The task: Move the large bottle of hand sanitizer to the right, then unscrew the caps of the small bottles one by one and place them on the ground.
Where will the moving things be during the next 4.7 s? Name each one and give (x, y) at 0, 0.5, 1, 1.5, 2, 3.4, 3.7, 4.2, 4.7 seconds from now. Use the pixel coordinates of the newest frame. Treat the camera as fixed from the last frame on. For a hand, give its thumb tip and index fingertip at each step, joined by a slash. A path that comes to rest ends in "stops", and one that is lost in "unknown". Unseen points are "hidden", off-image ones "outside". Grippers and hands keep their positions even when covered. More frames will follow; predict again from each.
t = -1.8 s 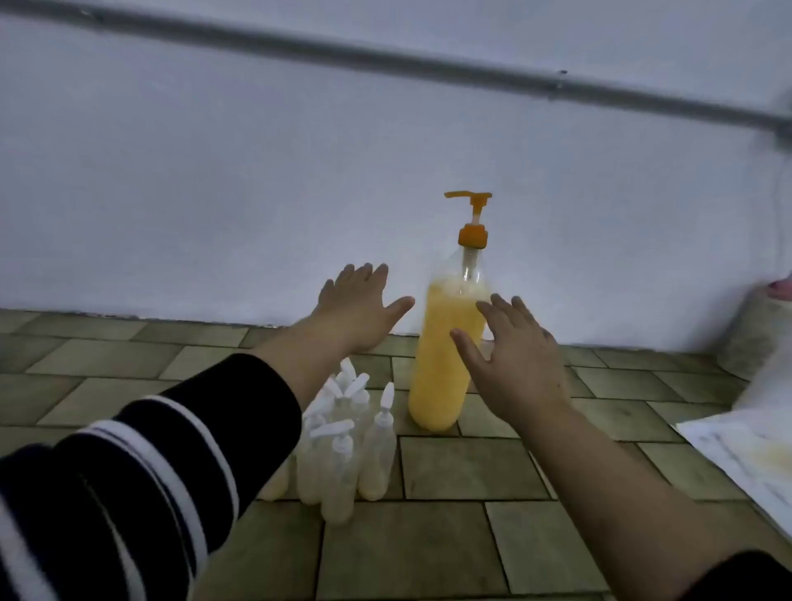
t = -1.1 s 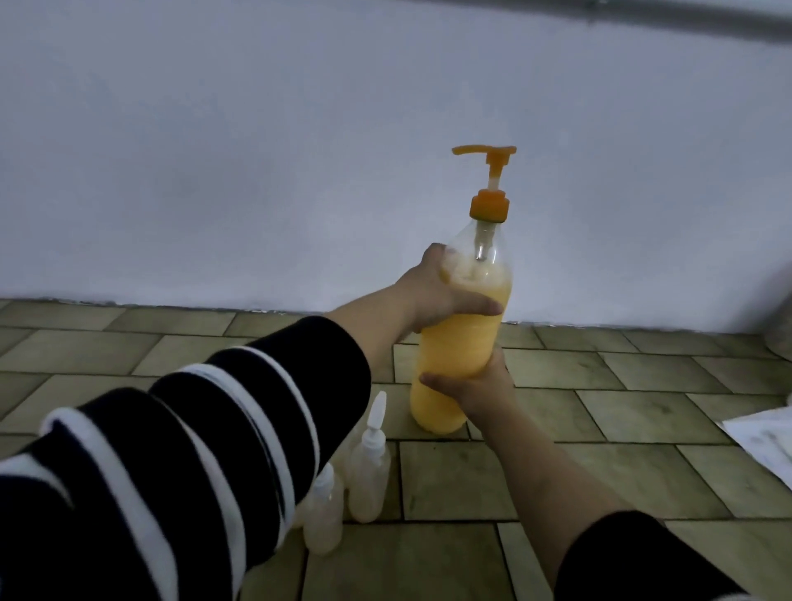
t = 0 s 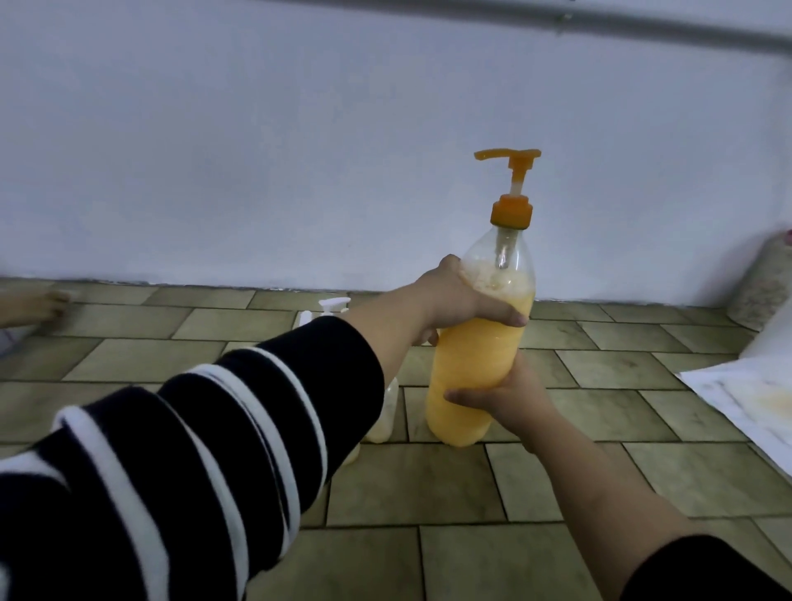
large yellow sanitizer pump bottle: (484, 325) (486, 327) (462, 320) stops
small clear plastic bottle: (346, 434) (346, 434) (346, 434) (346, 434) (316, 394) (335, 374) (324, 383) (254, 451) (227, 440)
white pump cap with tube: (345, 387) (345, 387) (345, 387) (353, 394) (334, 349) (360, 321) (420, 291) (500, 465) (454, 472)
left hand: (529, 319)/(473, 271) (492, 326)/(447, 277) (276, 339)/(272, 319) (337, 458)/(308, 427) (309, 432)/(324, 392) (344, 400)/(353, 387) (339, 407)/(336, 384) (286, 458)/(261, 438) (264, 443)/(209, 419)
right hand: (439, 395)/(476, 342) (442, 418)/(487, 377) (316, 404)/(342, 371) (334, 392)/(345, 403) (332, 358)/(331, 331) (339, 328)/(359, 305) (423, 302)/(448, 257) (490, 464)/(508, 462) (433, 472)/(454, 460)

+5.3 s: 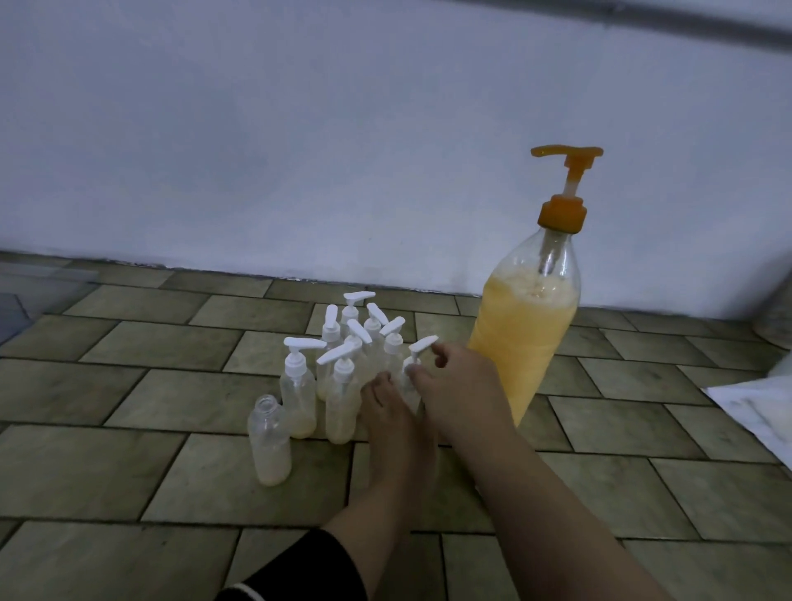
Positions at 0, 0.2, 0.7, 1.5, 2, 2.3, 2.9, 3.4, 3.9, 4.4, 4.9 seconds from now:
small clear plastic bottle: (407, 390) (409, 394) (399, 418) (368, 414) (364, 431) (354, 451) (350, 457) stops
small clear plastic bottle: (342, 408) (342, 408) (342, 408) (342, 408) (342, 408) (342, 408) (342, 408) (356, 394) (353, 396) (364, 393) (375, 338)
white pump cap with tube: (413, 361) (417, 364) (409, 372) (376, 363) (371, 385) (391, 374) (468, 298) (506, 421) (474, 495) (471, 497) (467, 499)
white pump cap with tube: (344, 364) (344, 364) (344, 364) (344, 364) (344, 364) (344, 364) (344, 364) (353, 365) (352, 368) (362, 361) (392, 296)
left hand: (421, 414)/(390, 368) (417, 411)/(400, 380) (414, 425)/(399, 381) (381, 422)/(379, 392) (382, 441)/(374, 400) (372, 467)/(366, 413) (335, 380)/(333, 362) (363, 369)/(345, 366) (360, 387)/(344, 377) (373, 365)/(368, 368) (407, 354)/(393, 335)
right hand: (413, 357)/(424, 346) (407, 368)/(409, 372) (408, 386)/(425, 325) (383, 375)/(413, 315) (354, 405)/(371, 363) (383, 382)/(391, 339) (461, 307)/(477, 258) (498, 433)/(518, 411) (461, 520)/(465, 476) (371, 365)/(379, 347) (384, 279)/(389, 295)

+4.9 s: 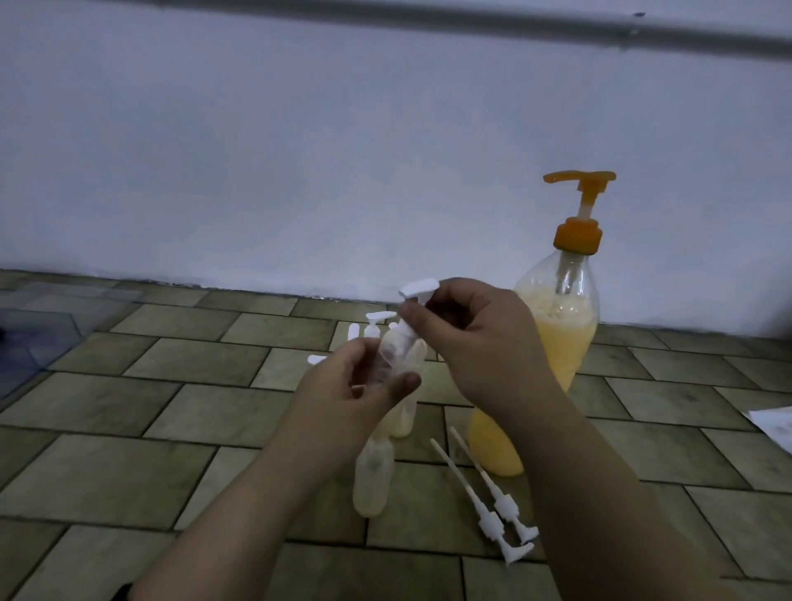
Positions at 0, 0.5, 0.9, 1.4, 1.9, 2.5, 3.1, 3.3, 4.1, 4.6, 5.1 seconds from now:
small clear plastic bottle: (391, 359) (401, 356) (408, 342) (312, 325) (329, 498) (333, 490) stops
small clear plastic bottle: (319, 416) (319, 416) (319, 416) (319, 416) (319, 416) (319, 416) (314, 405) (286, 359) (318, 307) (310, 351) (319, 399)
white pump cap with tube: (410, 317) (426, 297) (430, 287) (645, 232) (491, 480) (487, 485) hidden hidden (491, 492) stops
white pump cap with tube: (318, 374) (318, 374) (318, 374) (318, 374) (318, 374) (318, 374) (314, 366) (292, 312) (355, 267) (548, 263) (502, 468)
left hand: (423, 373)/(411, 355) (424, 357)/(431, 355) (427, 345)/(435, 341) (353, 345)/(327, 304) (353, 512)/(332, 465) (233, 395)/(234, 374) (308, 420)/(334, 391) (314, 368)/(316, 340) (357, 337)/(364, 294) (340, 357)/(338, 324) (330, 413)/(341, 383)
right hand: (402, 301)/(407, 317) (415, 309)/(450, 233) (436, 290)/(474, 219) (650, 226)/(691, 178) (484, 487)/(485, 474) (499, 491)/(491, 474) (361, 376)/(363, 355) (302, 339)/(325, 326) (356, 284)/(392, 222) (515, 249)/(557, 222) (494, 460)/(498, 460)

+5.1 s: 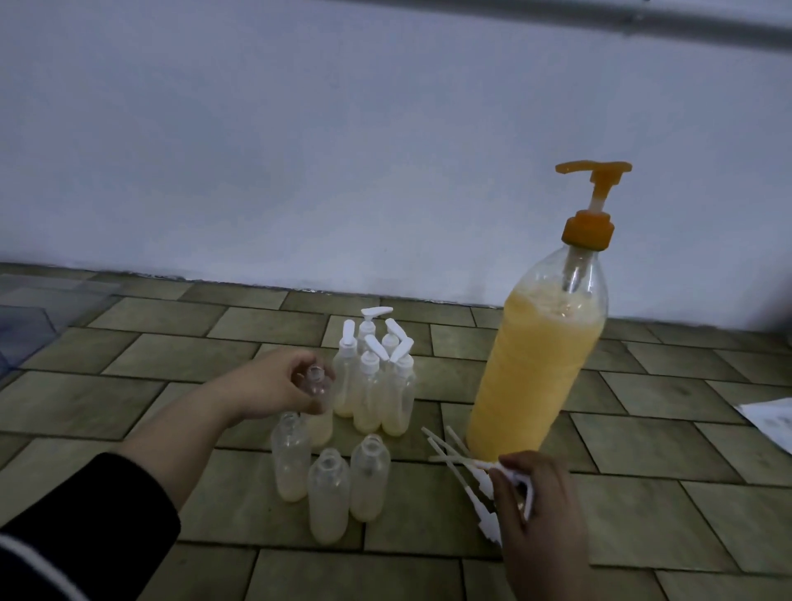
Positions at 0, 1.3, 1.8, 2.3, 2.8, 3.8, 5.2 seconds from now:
small clear plastic bottle: (345, 382) (338, 364) (347, 297) (384, 342) (399, 349) (369, 340) (360, 423)
white pump cap with tube: (507, 473) (479, 488) stops
white pump cap with tube: (348, 341) (330, 322) (371, 223) (414, 255) (429, 264) (661, 240) hidden
left hand: (325, 414)/(335, 383) (335, 353)/(339, 332) (360, 268)/(368, 243) (393, 321)/(419, 316) (416, 333)/(437, 322) (392, 347)/(388, 295) (353, 332)/(349, 331)
right hand: (497, 463)/(499, 462) (441, 421)/(453, 406) (358, 212)/(373, 204) (412, 257)/(408, 213) (433, 253)/(453, 191) (656, 261)/(711, 185) unknown

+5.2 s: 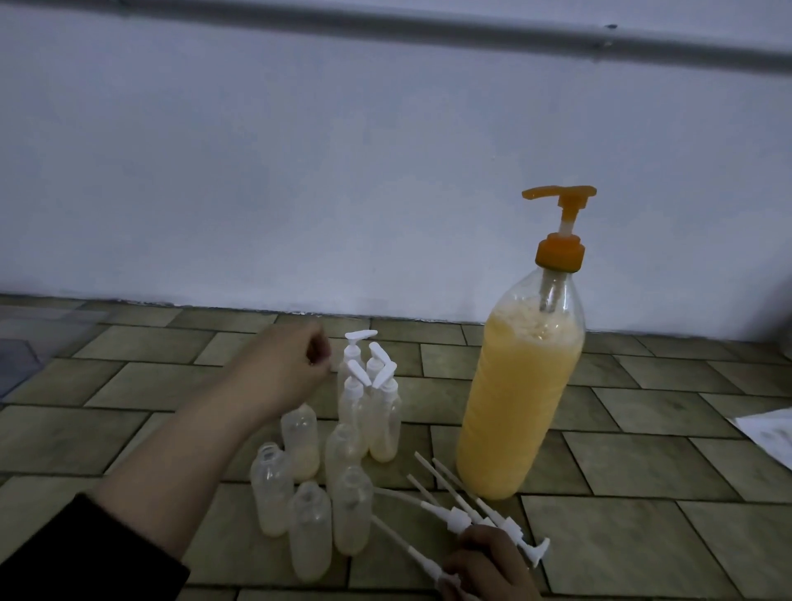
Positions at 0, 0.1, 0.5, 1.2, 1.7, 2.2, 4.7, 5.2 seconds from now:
small clear plastic bottle: (354, 413) (354, 413) (355, 416) (318, 315) (344, 410) (338, 409) hidden (285, 398)
white pump cap with tube: (354, 383) (354, 383) (355, 384) (292, 265) (393, 321) (394, 311) hidden hidden
left hand: (333, 358)/(330, 358) (328, 371)/(329, 355) (358, 421)/(349, 401) (323, 304)/(324, 283) (384, 351)/(415, 368) (368, 353)/(410, 366) (370, 355)/(354, 350) (412, 415)/(385, 400)

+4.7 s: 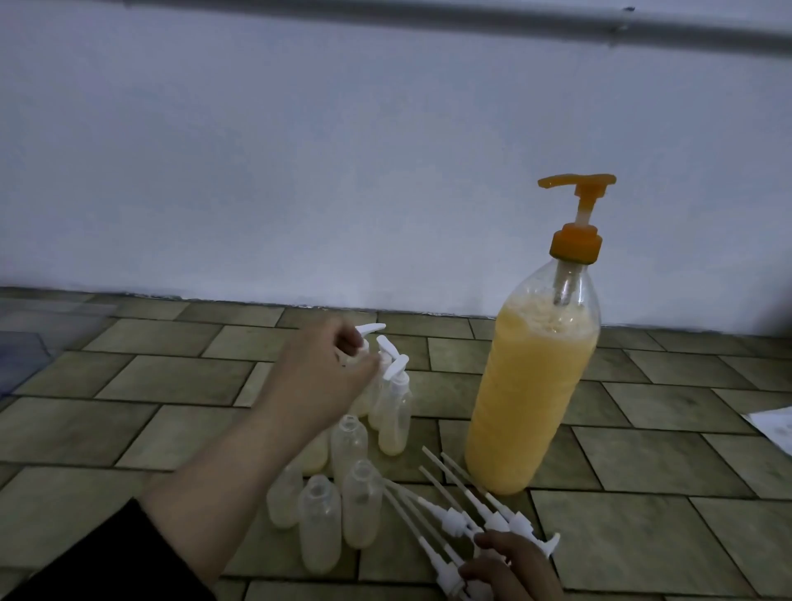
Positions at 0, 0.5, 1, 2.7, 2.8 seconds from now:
small clear plastic bottle: (395, 419) (400, 421) (395, 429) (389, 401) (393, 391)
white pump cap with tube: (400, 377) (403, 376) (403, 378) (426, 298) (433, 292)
left hand: (379, 348)/(363, 343) (421, 408)/(394, 393) (408, 405)/(394, 394) (399, 352)/(438, 351) (405, 349)/(442, 347)

